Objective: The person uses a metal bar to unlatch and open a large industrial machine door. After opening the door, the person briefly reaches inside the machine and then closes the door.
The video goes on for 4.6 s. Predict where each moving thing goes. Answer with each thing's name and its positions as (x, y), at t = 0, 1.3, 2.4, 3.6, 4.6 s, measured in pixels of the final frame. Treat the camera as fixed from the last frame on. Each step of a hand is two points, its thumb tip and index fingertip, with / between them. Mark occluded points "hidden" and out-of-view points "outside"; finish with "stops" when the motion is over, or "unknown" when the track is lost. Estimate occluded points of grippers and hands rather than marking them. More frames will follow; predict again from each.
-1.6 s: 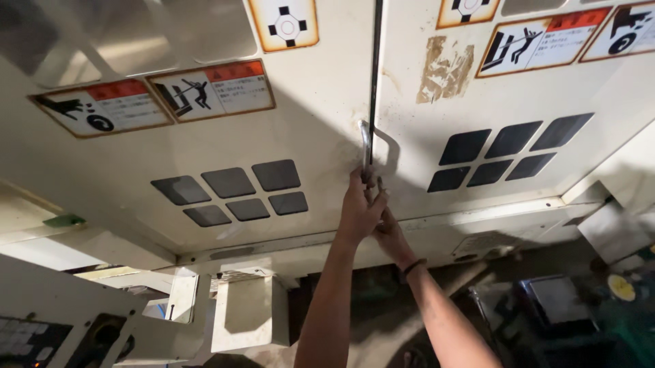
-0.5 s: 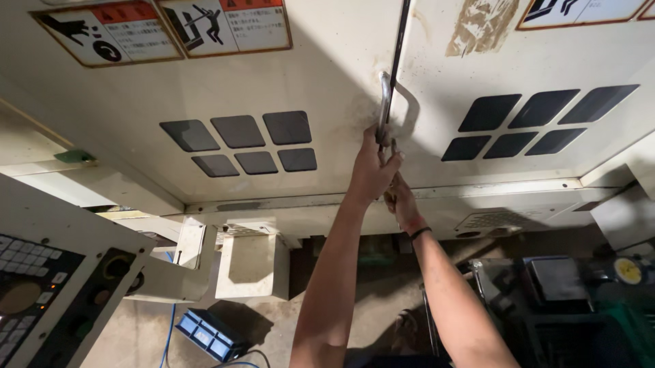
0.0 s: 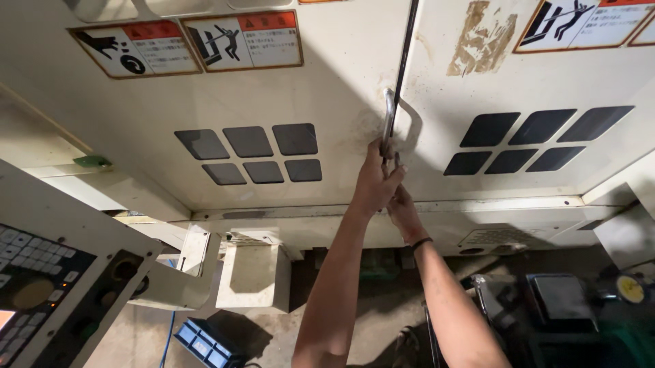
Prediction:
cream sliding machine door with tape residue: (517, 84) (515, 77) (519, 80) (524, 83) (537, 79)

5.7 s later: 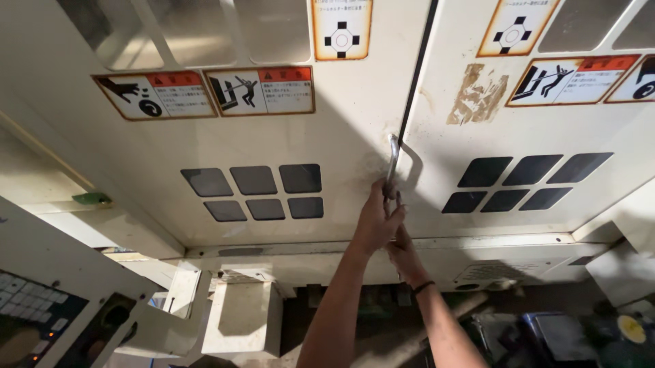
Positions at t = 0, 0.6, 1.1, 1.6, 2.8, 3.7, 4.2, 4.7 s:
right hand: (381, 239)/(387, 213) (385, 239)/(391, 212) (384, 238)/(391, 211) (381, 242)/(388, 214) (379, 240)/(382, 225) (379, 240)/(383, 220) (381, 242)/(383, 228) (380, 240)/(381, 227)

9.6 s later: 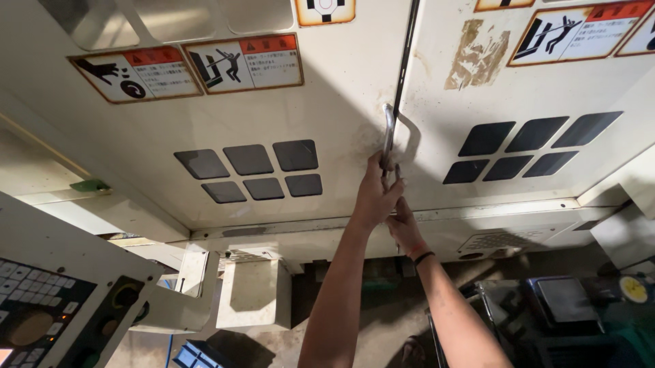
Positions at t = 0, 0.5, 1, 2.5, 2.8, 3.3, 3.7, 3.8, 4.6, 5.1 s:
left hand: (404, 182)/(387, 153) (404, 182)/(388, 153) (400, 180)/(385, 152) (397, 178)/(364, 141) (396, 173)/(349, 136) (400, 168)/(371, 125) (403, 164)/(348, 134) (404, 164)/(348, 135) (397, 168)/(362, 129) (403, 166)/(352, 137)
right hand: (384, 215)/(385, 198) (385, 215)/(388, 189) (380, 212)/(386, 185) (379, 212)/(384, 188) (378, 212)/(380, 200) (380, 216)/(384, 195) (382, 215)/(384, 195) (382, 215)/(385, 195) (379, 215)/(383, 198) (377, 218)/(375, 212)

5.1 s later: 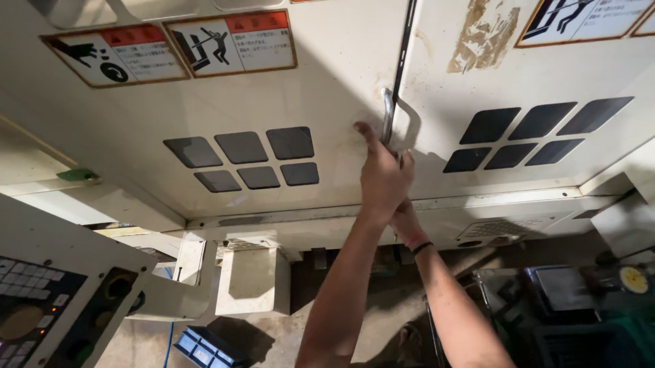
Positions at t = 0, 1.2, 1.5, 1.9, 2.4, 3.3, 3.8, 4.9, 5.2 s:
cream sliding machine door with windows: (241, 102) (242, 105) (240, 109) (238, 103) (233, 106) (243, 104) (236, 104) (126, 133) (89, 134)
cream sliding machine door with tape residue: (516, 77) (522, 78) (524, 74) (534, 70) (535, 71) (529, 67) (531, 76) (523, 80) (556, 80)
left hand: (407, 155)/(353, 125) (409, 165)/(392, 145) (408, 165)/(393, 149) (410, 164)/(397, 147) (407, 163)/(395, 148) (411, 164)/(398, 146) (404, 169)/(389, 146) (293, 177)/(278, 171) (267, 176)/(251, 172)
right hand: (380, 206)/(379, 200) (383, 202)/(385, 182) (383, 197)/(382, 183) (387, 191)/(383, 183) (386, 198)/(388, 176) (387, 196)/(391, 175) (387, 202)/(392, 191) (400, 203)/(404, 190) (433, 196)/(437, 183)

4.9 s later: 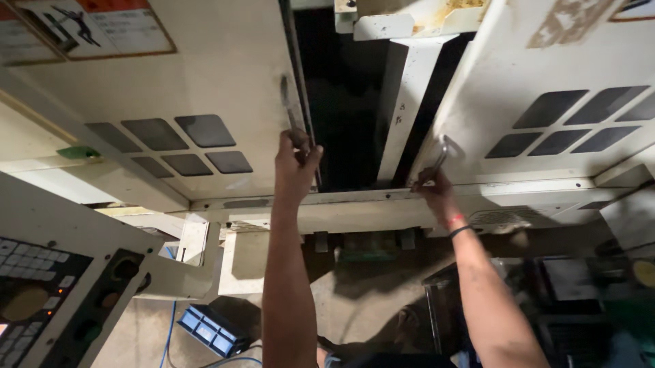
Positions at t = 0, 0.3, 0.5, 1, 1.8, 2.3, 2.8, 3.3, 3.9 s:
cream sliding machine door with windows: (169, 90) (137, 87) (126, 86) (96, 78) (87, 40) (66, 53) (49, 94) (44, 114) (50, 122)
cream sliding machine door with tape residue: (553, 66) (586, 68) (613, 73) (615, 82) (558, 95) hidden hidden hidden hidden
short metal bar: hidden hidden (501, 206) (542, 176) (386, 214) (367, 136) (329, 76) (359, 65) (340, 80)
left hand: (318, 148)/(305, 141) (294, 145)/(280, 139) (277, 143)/(262, 137) (222, 132)/(205, 138) (220, 110)/(209, 117) (251, 137)/(243, 153) (261, 155)/(250, 162) (261, 156)/(253, 170) (268, 160)/(256, 169)
right hand: (415, 187)/(421, 175) (448, 183)/(453, 171) (499, 164)/(493, 168) (557, 129)/(555, 130) (404, 195)/(391, 195) (358, 144)/(351, 132) (322, 71)/(317, 75) (374, 38)/(358, 49) (353, 54)/(342, 52)

